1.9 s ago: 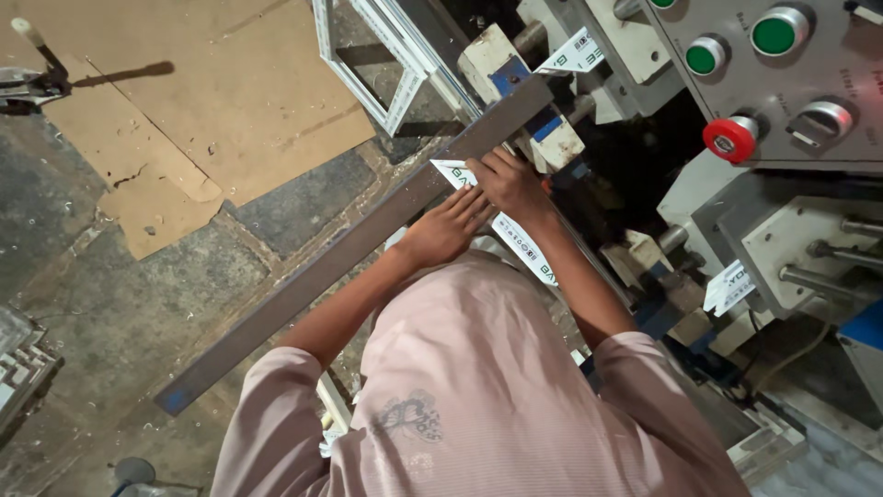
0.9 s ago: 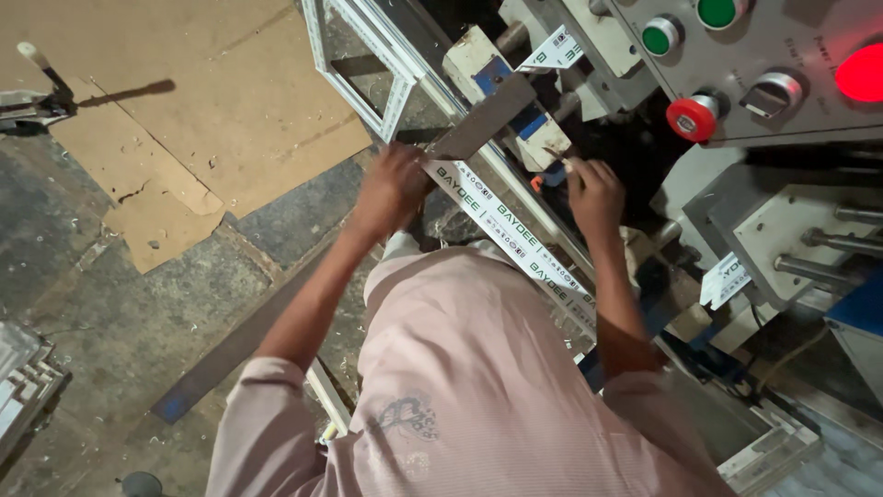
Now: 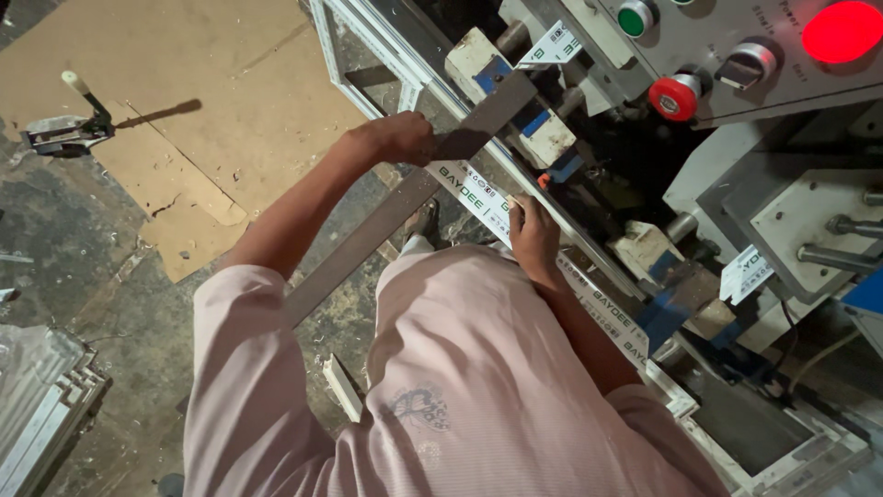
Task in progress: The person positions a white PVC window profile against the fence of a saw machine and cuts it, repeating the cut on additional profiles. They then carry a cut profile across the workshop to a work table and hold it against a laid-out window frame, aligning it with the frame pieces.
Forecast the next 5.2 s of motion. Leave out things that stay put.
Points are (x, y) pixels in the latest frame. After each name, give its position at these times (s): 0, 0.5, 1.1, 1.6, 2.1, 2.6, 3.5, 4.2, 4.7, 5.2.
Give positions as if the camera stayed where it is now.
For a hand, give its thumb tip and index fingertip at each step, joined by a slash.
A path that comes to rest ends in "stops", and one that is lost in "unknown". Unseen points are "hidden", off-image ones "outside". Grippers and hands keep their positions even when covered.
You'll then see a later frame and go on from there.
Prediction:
white mitred PVC profile with BAYDEE film: (537, 254) (541, 254) (541, 257) (544, 256) (545, 258) (562, 275) (541, 283) (541, 289) (550, 294) (545, 289)
small knife with pale handle: (512, 202) (514, 202) (513, 204) (514, 202) (516, 202) (604, 244) (667, 385) (619, 364) hidden hidden
left hand: (429, 163)/(423, 156) (429, 162)/(427, 159) (435, 167)/(428, 163) (433, 167)/(433, 161) (383, 33)/(387, 47) (486, 208)/(503, 167) (500, 268)/(497, 259) (629, 361)/(640, 353) (628, 366)/(647, 362) (631, 362)/(646, 354)
right hand: (510, 203)/(515, 200) (512, 204)/(517, 200) (512, 205)/(518, 201) (514, 203)/(518, 198) (515, 201)/(520, 198) (603, 243)/(613, 239) (662, 389)/(652, 381) (631, 364)/(645, 367) (637, 366)/(668, 375) (613, 360)/(643, 366)

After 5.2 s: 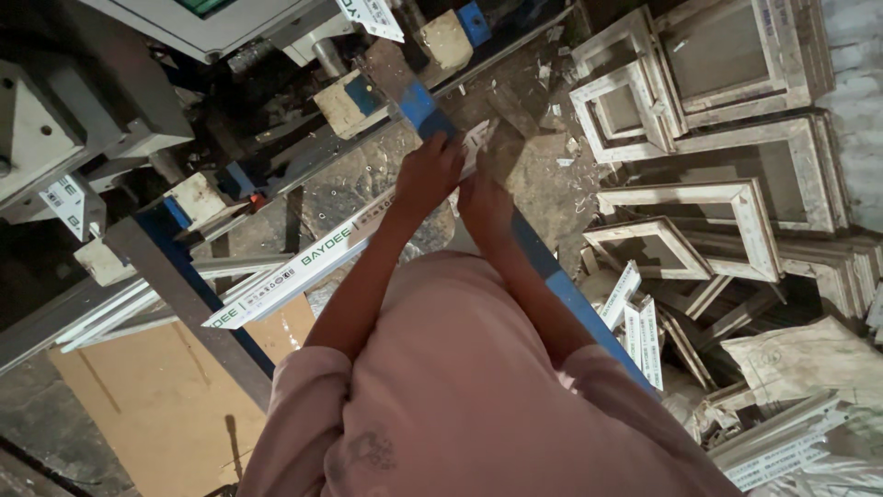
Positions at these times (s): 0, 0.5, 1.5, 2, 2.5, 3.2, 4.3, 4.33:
white mitred PVC profile with BAYDEE film: (353, 236) (347, 242) (341, 240) (342, 240) (339, 241) (345, 234) (317, 234) (317, 235)
small knife with pale handle: hidden hidden hidden hidden hidden (482, 172) (233, 295) (235, 293)
left hand: (468, 151)/(466, 129) (480, 152)/(475, 118) (490, 158)/(479, 119) (478, 144)/(484, 120) (479, 151)/(473, 143) (354, 143)/(353, 143) (256, 289)/(216, 284) (253, 289)/(213, 284)
right hand: (465, 169)/(477, 138) (501, 202)/(513, 174) (494, 197)/(499, 170) (494, 197)/(500, 170) (488, 190)/(496, 180) (477, 183)/(481, 176) (246, 296)/(223, 288) (247, 294)/(223, 286)

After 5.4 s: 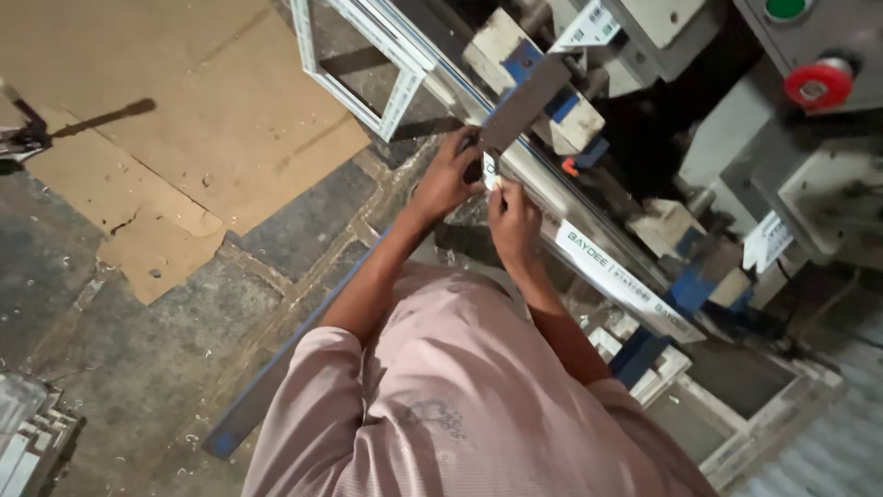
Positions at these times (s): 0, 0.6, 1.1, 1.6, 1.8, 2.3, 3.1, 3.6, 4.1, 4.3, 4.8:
white mitred PVC profile with BAYDEE film: (592, 255) (590, 257) (582, 256) (581, 259) (583, 258) (581, 259) (581, 260) (582, 261) (578, 264) stops
small knife with pale handle: (494, 184) (496, 185) (492, 207) (569, 214) (568, 206) (566, 207) (564, 209) (564, 210) (561, 212) (560, 213) (557, 230)
left hand: (487, 187)/(487, 148) (485, 194)/(489, 152) (486, 196)/(486, 157) (478, 191)/(486, 155) (481, 193)/(486, 156) (478, 191)/(483, 160) (482, 190)/(472, 159) (472, 188)/(464, 177) (457, 167)/(452, 160) (425, 111)/(418, 108) (481, 141)/(485, 119)
right hand: (495, 189)/(501, 187) (495, 193)/(501, 194) (493, 220)/(499, 222) (566, 222)/(569, 216) (567, 213)/(571, 208) (565, 215)/(569, 208) (561, 216)/(567, 207) (561, 217)/(567, 209) (558, 219)/(564, 210) (557, 216)/(565, 210) (554, 232)/(560, 225)

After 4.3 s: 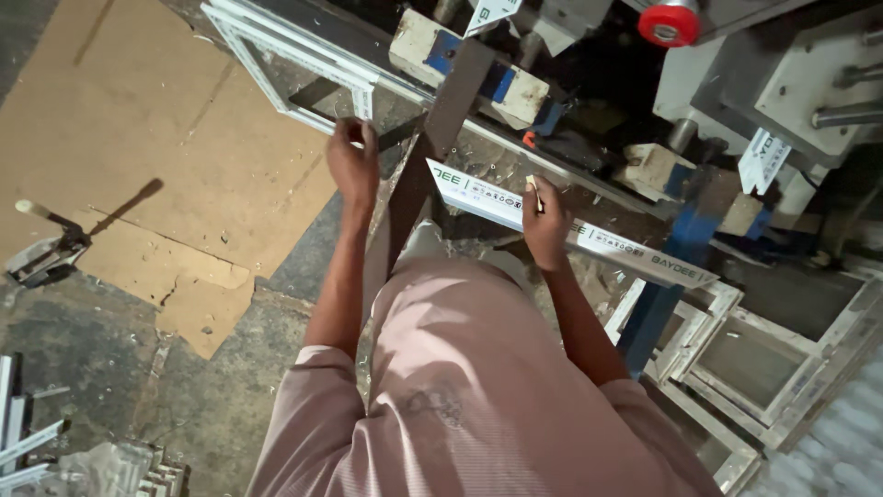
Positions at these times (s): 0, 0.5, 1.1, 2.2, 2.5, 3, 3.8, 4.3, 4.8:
white mitred PVC profile with BAYDEE film: (567, 231) (564, 234) (551, 232) (553, 236) (573, 242) (595, 252) stops
small knife with pale handle: (531, 182) (532, 200) hidden (705, 298) (712, 295) (692, 288) (687, 289) hidden hidden
left hand: (370, 122)/(364, 122) (432, 135)/(430, 113) (567, 242)/(559, 213) (649, 291)/(658, 257) (686, 305)/(684, 269) (693, 305)/(691, 272) (695, 304)/(692, 275) (685, 296)/(690, 278) (694, 305)/(691, 275)
right hand: (529, 186)/(535, 177) (530, 203)/(535, 193) (693, 279)/(697, 275) (721, 298)/(717, 291) (708, 285)/(704, 282) (707, 280)/(708, 274) (701, 279)/(706, 274) (706, 278)/(711, 268) (707, 279)/(708, 266)

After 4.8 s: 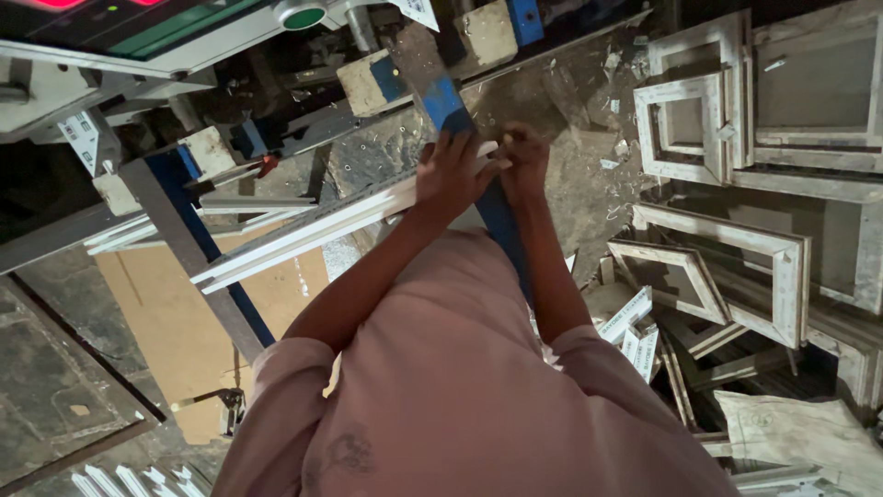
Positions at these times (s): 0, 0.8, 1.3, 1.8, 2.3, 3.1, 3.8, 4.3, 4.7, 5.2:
small knife with pale handle: hidden hidden hidden hidden hidden hidden hidden (511, 145) (528, 167) (523, 162)
left hand: (510, 163)/(482, 137) (501, 160)/(484, 144) (510, 166)/(485, 141) (507, 164)/(483, 144) (509, 166)/(483, 142) (509, 163)/(482, 142) (498, 159)/(487, 142) (503, 149)/(486, 133) (497, 168)/(477, 127) (484, 169)/(470, 141)
right hand: (504, 123)/(500, 106) (502, 116)/(494, 98) (504, 127)/(497, 113) (501, 125)/(492, 110) (506, 128)/(498, 110) (501, 126)/(497, 110) (498, 116)/(492, 100) (531, 104)/(521, 101) (536, 167)/(529, 156) (526, 175)/(528, 162)

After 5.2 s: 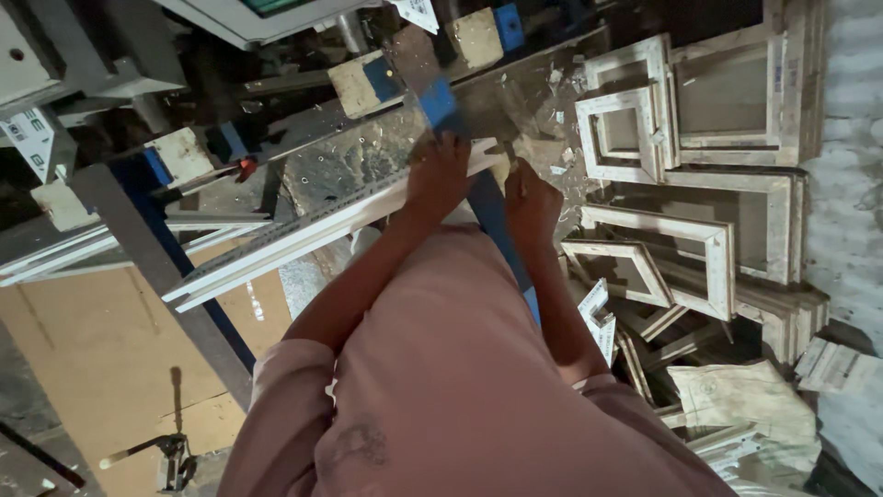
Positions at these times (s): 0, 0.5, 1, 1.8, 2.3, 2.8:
small knife with pale handle: (512, 159) (511, 158) (547, 173) (511, 174) (501, 169) (503, 160)
right hand: (516, 170)/(516, 159) (513, 170)/(512, 157) (537, 182)/(538, 170) (515, 162)/(503, 161) (509, 158)/(510, 165) (526, 147)/(531, 165)

